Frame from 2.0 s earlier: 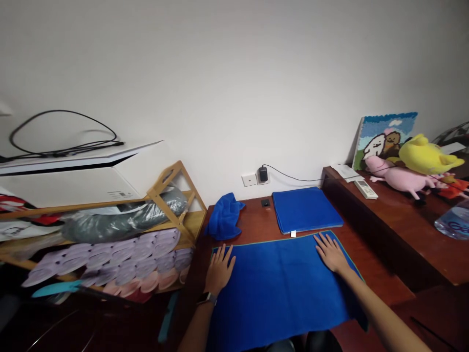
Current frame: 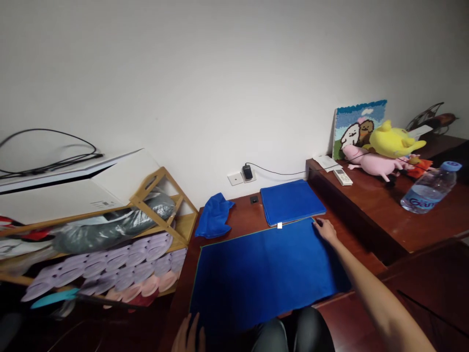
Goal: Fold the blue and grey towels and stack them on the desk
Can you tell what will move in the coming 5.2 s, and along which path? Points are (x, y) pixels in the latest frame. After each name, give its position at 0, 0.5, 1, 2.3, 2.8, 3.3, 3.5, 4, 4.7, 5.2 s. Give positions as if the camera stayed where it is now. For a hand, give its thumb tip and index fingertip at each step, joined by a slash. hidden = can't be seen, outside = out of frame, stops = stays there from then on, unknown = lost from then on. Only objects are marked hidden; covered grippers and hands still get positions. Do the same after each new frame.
blue towel with green trim: (265, 274) (260, 277) (261, 276) (235, 303) (234, 303) (219, 317) (203, 319) (232, 333) (247, 292) (250, 263)
right hand: (315, 222)/(316, 219) (314, 221)/(315, 221) (314, 218)/(315, 222) (206, 256)/(201, 254) (207, 251)/(207, 251) (210, 245)/(209, 241) (230, 239)/(232, 237) (306, 252)/(310, 244) (288, 218)/(292, 217) (290, 286)/(291, 276)

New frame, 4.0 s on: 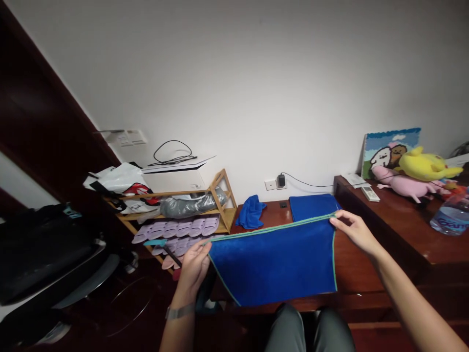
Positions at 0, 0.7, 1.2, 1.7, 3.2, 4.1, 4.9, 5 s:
blue towel with green trim: (278, 262) (282, 256) (279, 248) (277, 247) (281, 263) stops
left hand: (212, 241)/(211, 240) (241, 213)/(240, 216) (248, 272)/(246, 273) (239, 265)/(242, 263) (231, 220)/(231, 219) (237, 298)/(244, 292) (257, 277)/(255, 263) (250, 278)/(248, 265)
right hand: (330, 219)/(333, 222) (316, 210)/(319, 213) (312, 272)/(313, 267) (316, 271)/(319, 278) (330, 215)/(328, 213) (325, 285)/(319, 283) (307, 269)/(310, 256) (306, 266)/(309, 254)

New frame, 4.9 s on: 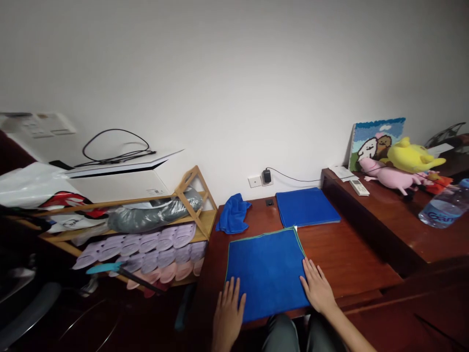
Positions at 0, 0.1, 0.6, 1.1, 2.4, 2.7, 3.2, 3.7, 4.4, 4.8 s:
blue towel with green trim: (267, 273) (267, 273) (267, 273) (263, 273) (271, 285) (274, 282) (267, 281) (266, 284) (267, 280) (264, 272)
left hand: (243, 297)/(240, 280) (235, 299)/(233, 282) (256, 277)/(253, 263) (284, 249)/(285, 239) (235, 295)/(232, 285) (271, 254)/(274, 243) (248, 260)/(245, 250) (243, 247)/(240, 238) (246, 252)/(244, 242) (269, 285)/(269, 267)
right hand: (300, 278)/(301, 262) (299, 276)/(301, 260) (292, 268)/(295, 253) (286, 245)/(286, 235) (270, 249)/(270, 236) (274, 261)/(278, 248) (274, 248)/(278, 236) (276, 243)/(279, 232) (278, 247)/(281, 236) (278, 279)/(280, 262)

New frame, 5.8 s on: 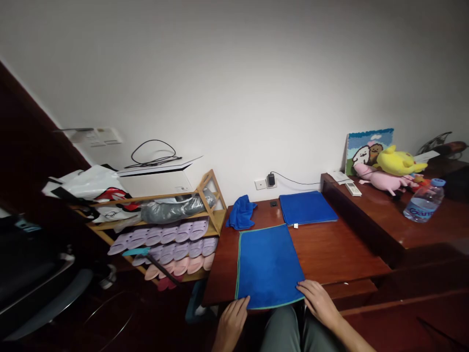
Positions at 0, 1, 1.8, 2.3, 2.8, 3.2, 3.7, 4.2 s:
blue towel with green trim: (268, 265) (293, 320) (301, 297) (304, 318) (291, 306) (285, 260) (278, 257) (268, 228)
left hand: (241, 309)/(250, 298) (229, 293)/(237, 303) (237, 290)/(240, 297) (237, 286)/(235, 291) unknown
right hand: (307, 295)/(296, 287) (355, 272)/(344, 267) (373, 287)/(360, 281) (388, 280)/(381, 278) (367, 267)/(363, 271) (344, 234)/(334, 230) (341, 227)/(331, 223) (301, 193)/(298, 194)

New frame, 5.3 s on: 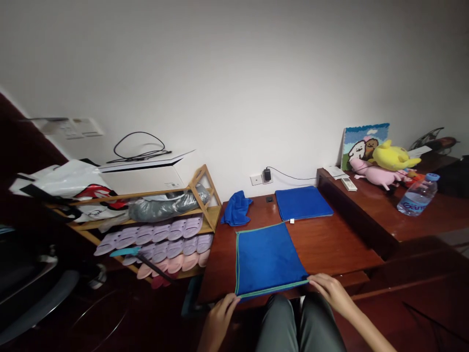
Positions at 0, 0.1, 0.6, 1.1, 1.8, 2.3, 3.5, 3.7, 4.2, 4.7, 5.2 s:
blue towel with green trim: (268, 258) (269, 261) (303, 259) (304, 174) (305, 207) stops
plain blue towel: (237, 210) (237, 210) (237, 210) (237, 210) (237, 210) (237, 210) (234, 205) (234, 207) (238, 193) (267, 251) (270, 267)
left hand: (235, 301)/(242, 299) (230, 292)/(235, 292) (262, 193)/(259, 196) (280, 168)/(278, 170) (260, 235)/(263, 234) (240, 222)/(241, 220) (228, 189)/(227, 192) (228, 182)/(229, 184) (243, 164)/(244, 164) (271, 256)/(274, 258) (267, 307)/(264, 284)
right hand: (313, 284)/(304, 282) (320, 277)/(312, 275) (338, 189)/(332, 189) (334, 158)/(333, 159) (329, 245)/(327, 241) (328, 250)/(328, 248) (327, 248)/(327, 247) (327, 248)/(327, 247) (324, 244)/(323, 244) (287, 261)/(282, 259) (276, 305)/(268, 301)

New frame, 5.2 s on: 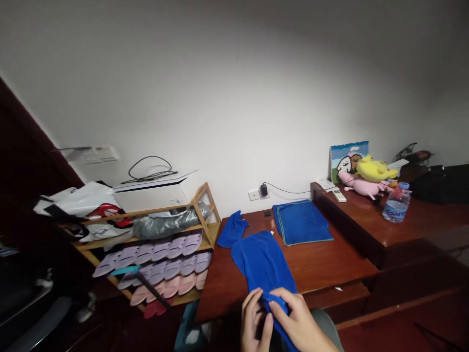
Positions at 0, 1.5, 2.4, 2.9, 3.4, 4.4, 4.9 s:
plain blue towel: (265, 274) (280, 274) (276, 268) stops
left hand: (263, 312)/(260, 292) (211, 247)/(210, 249) (244, 254)/(245, 246) (230, 261)/(226, 253) (245, 251)/(246, 242) (265, 265)/(267, 253) (222, 285)/(221, 274)
right hand: (269, 302)/(262, 303) (336, 223)/(337, 225) (286, 246)/(283, 240) (315, 242)/(316, 235) (297, 241)/(297, 233) (274, 264)/(272, 252) (333, 257)/(334, 247)

